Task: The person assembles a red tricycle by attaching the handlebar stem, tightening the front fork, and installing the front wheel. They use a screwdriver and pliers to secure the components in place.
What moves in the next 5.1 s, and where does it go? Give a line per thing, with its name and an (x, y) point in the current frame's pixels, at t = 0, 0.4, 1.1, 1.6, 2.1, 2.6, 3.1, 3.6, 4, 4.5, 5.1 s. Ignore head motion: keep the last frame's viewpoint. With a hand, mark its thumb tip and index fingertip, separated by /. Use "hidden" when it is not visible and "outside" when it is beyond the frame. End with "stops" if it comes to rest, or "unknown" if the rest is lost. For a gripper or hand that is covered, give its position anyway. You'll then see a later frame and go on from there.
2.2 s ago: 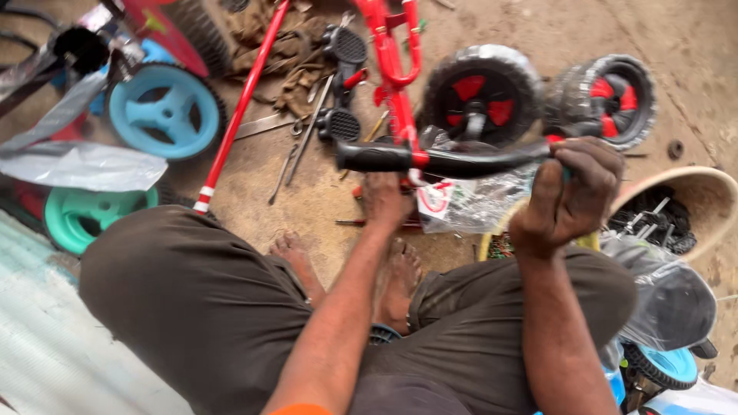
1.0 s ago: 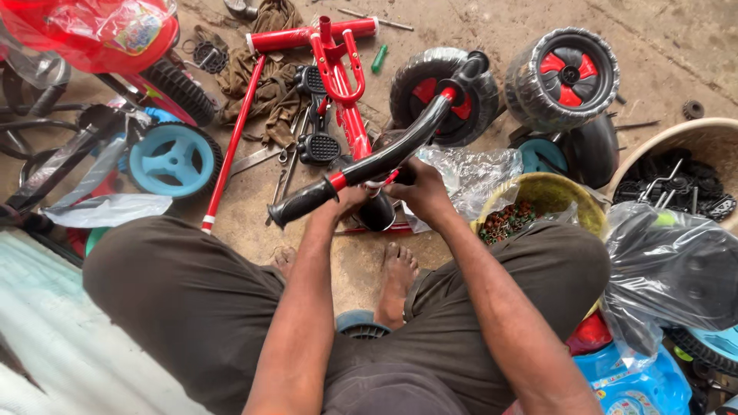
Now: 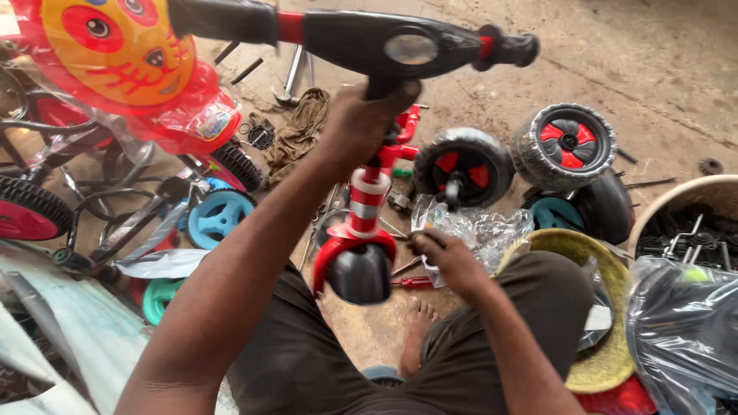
red tricycle frame with black handlebar and front fork: (367, 198) (373, 154) (365, 195) (363, 289) (392, 327) (387, 252) (366, 159) (371, 95) (388, 147) (436, 304) (434, 302)
left hand: (412, 86)/(399, 119) outside/(405, 28) outside/(348, 40) (297, 96)/(339, 145) (430, 212)/(421, 203) (380, 81)/(398, 102) (329, 27)/(364, 39) (344, 10)/(360, 21) (348, 13)/(385, 31) (473, 136)/(476, 123) (466, 141)/(463, 133)
right hand: (416, 239)/(408, 243) (405, 227)/(395, 213) (445, 268)/(422, 256) (442, 343)/(431, 320) (443, 383)/(433, 352) (445, 335)/(440, 306) (429, 258)/(421, 238) (438, 193)/(419, 182) (458, 243)/(440, 230) (488, 365)/(476, 339) (486, 350)/(464, 330)

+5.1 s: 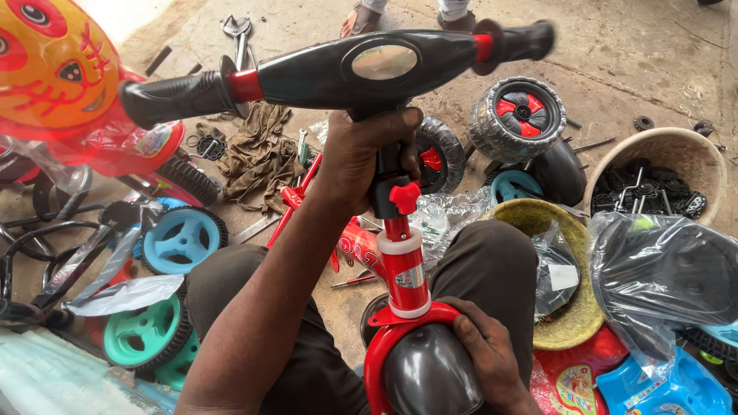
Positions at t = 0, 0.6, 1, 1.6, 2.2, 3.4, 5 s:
red tricycle frame with black handlebar and front fork: (405, 274) (413, 217) (422, 196) (423, 202) (391, 224) (386, 241) hidden
left hand: (410, 117)/(407, 112) (388, 47)/(341, 30) (343, 53)/(304, 19) (359, 51)/(293, 17) (328, 75)/(336, 65) (361, 88)/(354, 89) unknown
right hand: (459, 317)/(438, 304) (537, 324)/(516, 318) (528, 313)/(531, 286) (559, 275)/(536, 258) (512, 331)/(512, 312) (372, 191)/(362, 171) unknown

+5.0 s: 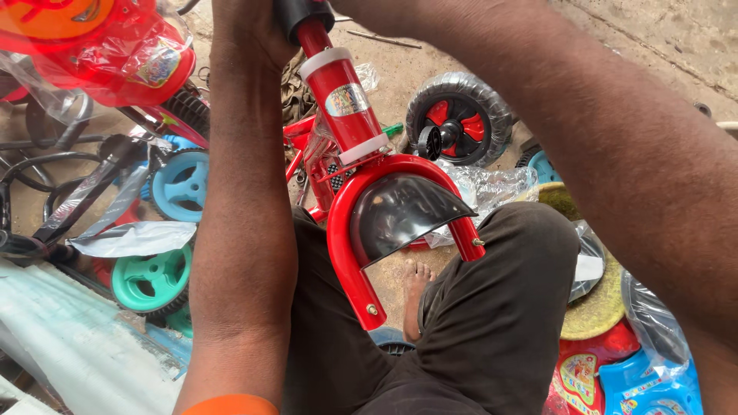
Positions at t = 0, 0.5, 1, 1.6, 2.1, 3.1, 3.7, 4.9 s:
red tricycle frame with black handlebar and front fork: hidden (339, 114) (344, 117) (336, 119) (332, 121) (316, 144) (335, 177) (408, 330)

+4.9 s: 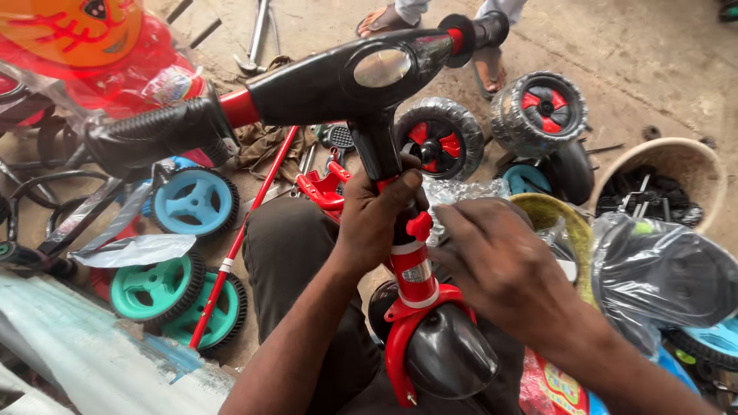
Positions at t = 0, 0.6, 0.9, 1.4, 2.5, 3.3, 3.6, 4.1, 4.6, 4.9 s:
red tricycle frame with black handlebar and front fork: (413, 272) (415, 268) (418, 269) (420, 271) (418, 269) (418, 268) (417, 271) (417, 242) (421, 243) (423, 223)
left hand: (413, 178)/(420, 170) (403, 175)/(428, 170) (379, 174)/(432, 175) (379, 177)/(435, 178) (388, 178)/(431, 173) (372, 177)/(424, 169) (376, 177)/(427, 173) (373, 156)/(421, 153) (399, 120)/(434, 130) (385, 104)/(417, 119)
right hand: (442, 260)/(447, 208) (415, 225)/(453, 232) (410, 227)/(449, 231) (430, 241)/(456, 229) (431, 245)/(434, 220) (417, 236)/(437, 229) (414, 240)/(436, 207) (419, 222)/(441, 223) (444, 200)/(441, 181) (408, 184)/(438, 168)

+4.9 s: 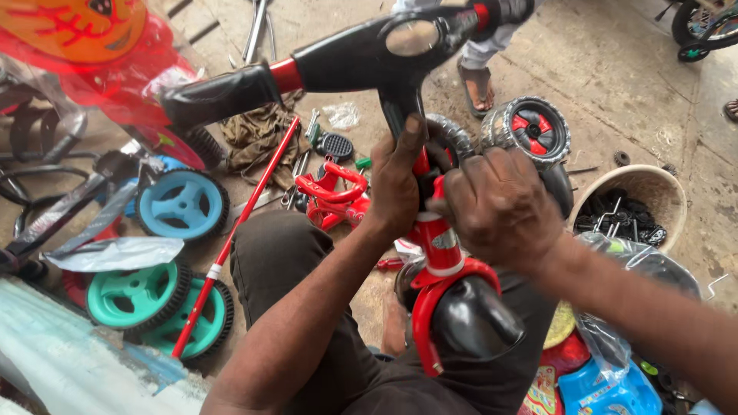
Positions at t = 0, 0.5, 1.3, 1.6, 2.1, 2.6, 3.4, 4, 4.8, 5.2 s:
red tricycle frame with black handlebar and front fork: (439, 243) (437, 249) (445, 238) (424, 252) (408, 268) (407, 249) (415, 264) (395, 276) (422, 271) (423, 272)
left hand: (411, 126)/(435, 141) (404, 134)/(433, 140) (406, 138)/(423, 136) (395, 136)/(421, 142) (390, 136)/(419, 148) (374, 135)/(401, 137) (393, 143)/(398, 149) (385, 152)/(392, 158) (417, 161)/(415, 164) (419, 163)/(415, 160)
right hand: (428, 205)/(458, 191) (447, 225)/(450, 190) (437, 197)/(460, 190) (450, 224)/(434, 191) (414, 216)/(433, 197) (407, 202)/(429, 200) (416, 228)/(421, 188) (416, 217)/(411, 194) (420, 235)/(442, 212) (425, 237)/(445, 228)

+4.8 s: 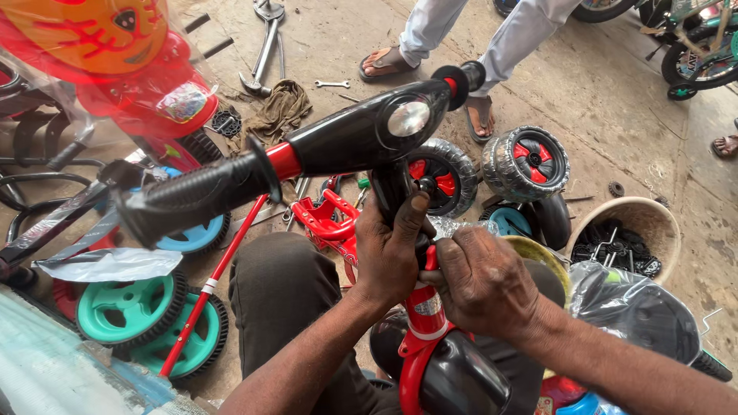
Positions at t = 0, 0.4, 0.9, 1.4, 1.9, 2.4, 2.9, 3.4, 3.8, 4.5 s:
red tricycle frame with black handlebar and front fork: (424, 309) (426, 311) (425, 316) (421, 329) (414, 328) (411, 325) (411, 307) (411, 246) (354, 220) (361, 206)
left hand: (422, 200)/(418, 199) (424, 202)/(419, 196) (418, 205)/(422, 197) (398, 218)/(422, 207) (401, 219)/(419, 211) (396, 215)/(417, 204) (420, 178)/(407, 170) (463, 105)/(456, 92) (377, 144)/(371, 128) (376, 148)/(370, 134)
right hand: (423, 271)/(445, 248) (428, 273)/(448, 264) (430, 286)/(446, 242) (431, 294)/(428, 271) (436, 291)/(426, 273) (419, 285)/(423, 270) (454, 267)/(459, 231) (446, 211)/(443, 209) (419, 206)/(419, 204) (369, 267)/(360, 250)

